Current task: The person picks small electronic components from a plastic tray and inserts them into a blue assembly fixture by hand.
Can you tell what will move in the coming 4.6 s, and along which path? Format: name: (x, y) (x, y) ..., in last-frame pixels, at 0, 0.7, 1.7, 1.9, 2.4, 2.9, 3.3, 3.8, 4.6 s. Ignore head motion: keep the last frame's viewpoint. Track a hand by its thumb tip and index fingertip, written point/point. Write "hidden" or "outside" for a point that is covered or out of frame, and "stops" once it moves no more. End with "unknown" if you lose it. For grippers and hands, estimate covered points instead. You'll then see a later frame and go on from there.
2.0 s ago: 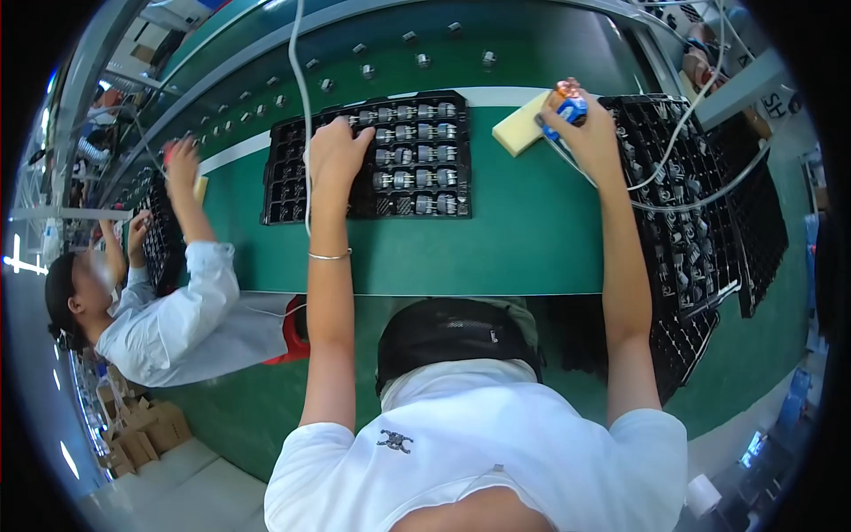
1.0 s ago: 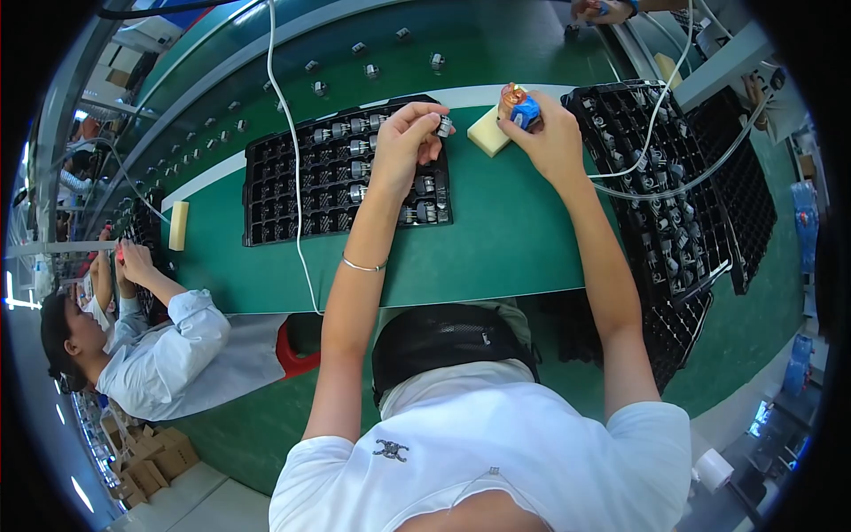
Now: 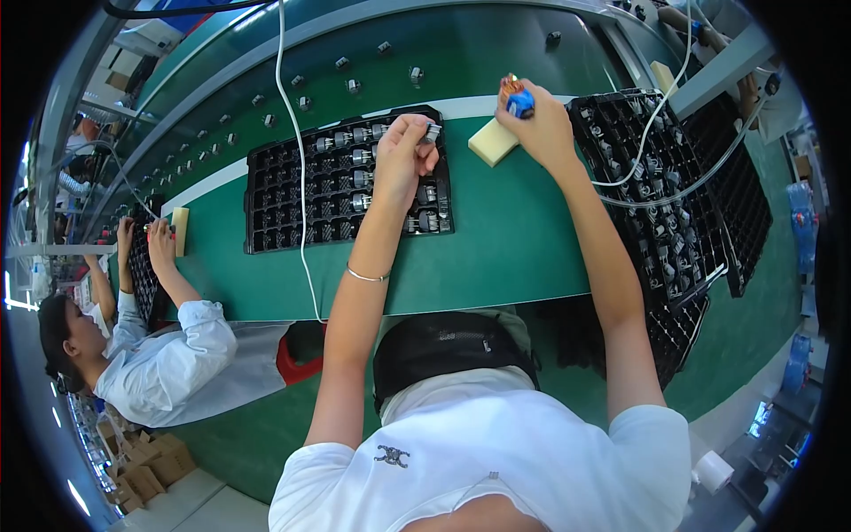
blue handheld fixture with cable: (519, 100) (505, 92) (527, 117) (526, 118) (526, 116) (511, 45) (505, 71) (510, 134) (512, 141)
small grey plug component: (431, 132) (440, 127) hidden hidden hidden hidden hidden (408, 79) (408, 79)
small grey plug component: hidden hidden hidden (377, 158) (456, 138) (437, 131) (431, 125) (475, 142) (476, 156)
left hand: (421, 120)/(432, 124) (445, 128)/(431, 120) (368, 170)/(349, 179) (368, 155)/(355, 164) (443, 125)/(447, 130) (435, 118)/(449, 128) (437, 128)/(433, 120) (476, 157)/(464, 146) (468, 165)/(447, 150)
right hand: (499, 111)/(515, 88) (487, 90)/(487, 81) (510, 126)/(525, 103) (510, 126)/(524, 106) (510, 127)/(523, 106) (496, 54)/(510, 49) (490, 68)/(503, 58) (498, 129)/(491, 124) (509, 135)/(496, 127)

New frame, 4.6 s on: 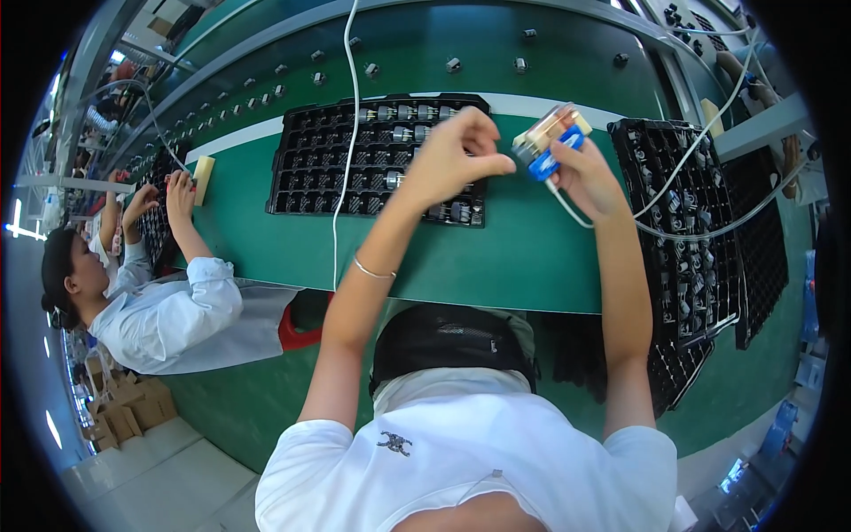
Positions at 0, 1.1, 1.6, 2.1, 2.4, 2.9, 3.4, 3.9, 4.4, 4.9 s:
blue handheld fixture with cable: (553, 146) (569, 120) (559, 53) (541, 134) (545, 146) (570, 123) (571, 125) (566, 129) (567, 126) (570, 117)
small grey plug component: (523, 154) hidden hidden (545, 66) stops
small grey plug component: hidden (471, 109) (470, 113) (508, 137) (512, 157) hidden hidden hidden hidden hidden
small grey plug component: hidden hidden hidden (393, 181) (393, 181) (433, 150) (479, 118) (482, 127) stops
left hand: (505, 163)/(486, 144) (456, 101)/(470, 101) (467, 111)/(470, 107) (505, 146)/(499, 132) (495, 167)/(482, 151) (394, 175)/(375, 182) (468, 107)/(468, 112) (470, 116)/(489, 115) stops
right hand: (552, 140)/(539, 129) (550, 125)/(567, 110) (546, 59)/(562, 45) (529, 125)/(530, 116) (534, 140)/(528, 127) (552, 129)/(572, 116) (552, 131)/(573, 118) (548, 136)/(568, 118) (547, 136)/(566, 123) (557, 124)/(577, 122)

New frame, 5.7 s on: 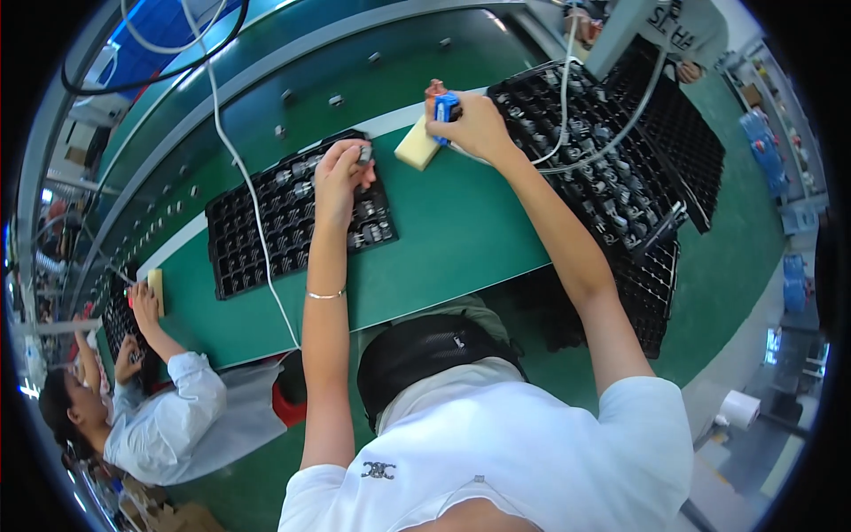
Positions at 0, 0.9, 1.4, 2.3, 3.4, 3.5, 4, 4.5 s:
blue handheld fixture with cable: (443, 108) (558, 48) (405, 134) (439, 116) stops
left hand: (354, 146)/(368, 146) (370, 145)/(365, 138) (381, 165)/(367, 158) (328, 218)/(315, 227) (337, 142)/(360, 142) (336, 144)/(359, 143) unknown
right hand: (433, 125)/(448, 115) (540, 60)/(557, 60) (391, 126)/(387, 125) (424, 128)/(439, 107) (427, 125)/(442, 109) (425, 125)/(440, 109) (427, 126)/(443, 112) (428, 127)/(445, 115)

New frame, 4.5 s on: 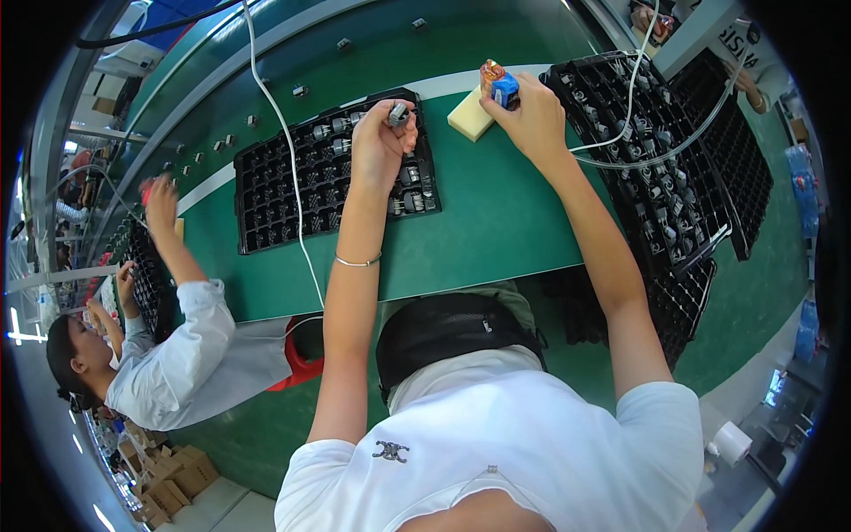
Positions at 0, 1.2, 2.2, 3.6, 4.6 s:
blue handheld fixture with cable: (501, 88) (483, 50) (501, 106) (496, 88) (475, 22)
small grey plug component: (399, 114) (380, 108) (433, 123) hidden hidden
small grey plug component: hidden hidden hidden (361, 140) (409, 109)
left hand: (382, 103)/(408, 107) (386, 101)/(403, 108) (464, 126)/(459, 115) (360, 145)/(348, 154) (408, 105)/(412, 104)
right hand: (484, 97)/(503, 88) (469, 61)/(483, 41) (490, 93)/(481, 88) (482, 101)/(493, 74) (460, 34)/(474, 21)

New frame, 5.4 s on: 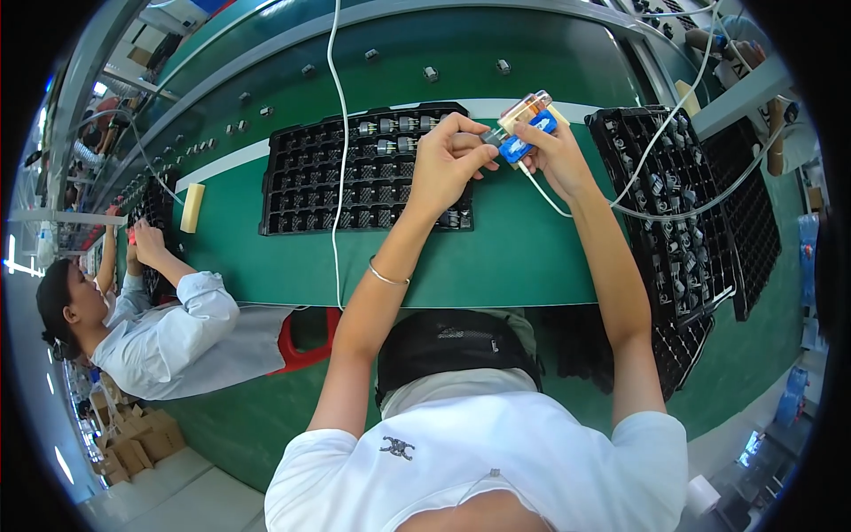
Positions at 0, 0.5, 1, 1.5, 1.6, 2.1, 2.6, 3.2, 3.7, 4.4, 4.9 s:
blue handheld fixture with cable: (527, 132) (570, 120) (552, 122) (549, 116) (546, 105) (524, 52) (531, 134) (522, 136) (525, 146) (547, 124) (549, 123)
small grey plug component: (493, 138) hidden hidden hidden hidden hidden (491, 59) stops
small grey plug component: hidden hidden (402, 129) (465, 125) (460, 127) (448, 120) (496, 140) (491, 141) (501, 153) hidden hidden
left hand: (492, 146)/(482, 134) (397, 128)/(371, 137) (400, 125)/(385, 130) (453, 116)/(456, 125) (450, 114)/(460, 121) (449, 114)/(451, 115) (500, 150)/(490, 141) (487, 147)/(481, 141) (501, 161)/(491, 150) (369, 120)/(352, 126) (420, 102)/(421, 105)
right hand: (516, 125)/(509, 117) (554, 120)/(565, 110) (535, 129)/(551, 114) (531, 121)/(547, 103) (530, 112)/(543, 92) (516, 60)/(528, 53) (519, 123)/(515, 120) (514, 123)/(510, 125) (517, 142)/(505, 138) (532, 133)/(550, 113) (532, 133)/(550, 111)

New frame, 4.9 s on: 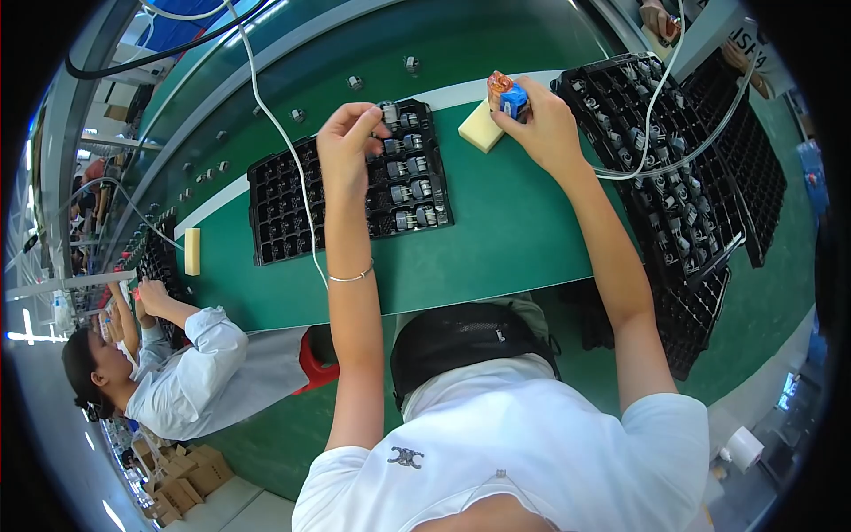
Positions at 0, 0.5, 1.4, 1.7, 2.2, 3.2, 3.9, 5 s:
blue handheld fixture with cable: (511, 98) (505, 85) (467, 107) (496, 113) (505, 113) (508, 96) (465, 33) (529, 92)
small grey plug component: (390, 113) (421, 126) (431, 124) (463, 128) (474, 133) hidden hidden (436, 52)
small grey plug component: hidden hidden hidden hidden hidden (418, 124) (424, 123) (504, 106)
left hand: (374, 110)/(376, 112) (407, 121)/(422, 113) (427, 133)/(420, 123) (463, 139)/(453, 128) (448, 138)/(436, 129) (401, 118)/(412, 122) (419, 119)/(423, 116) (377, 134)/(359, 149)
right hand: (496, 113)/(510, 86) (488, 99)/(502, 78) (450, 103)/(451, 98) (483, 106)/(474, 101) (500, 105)/(487, 104) (493, 107)/(506, 86) (454, 42)/(467, 26) (508, 95)/(513, 89)

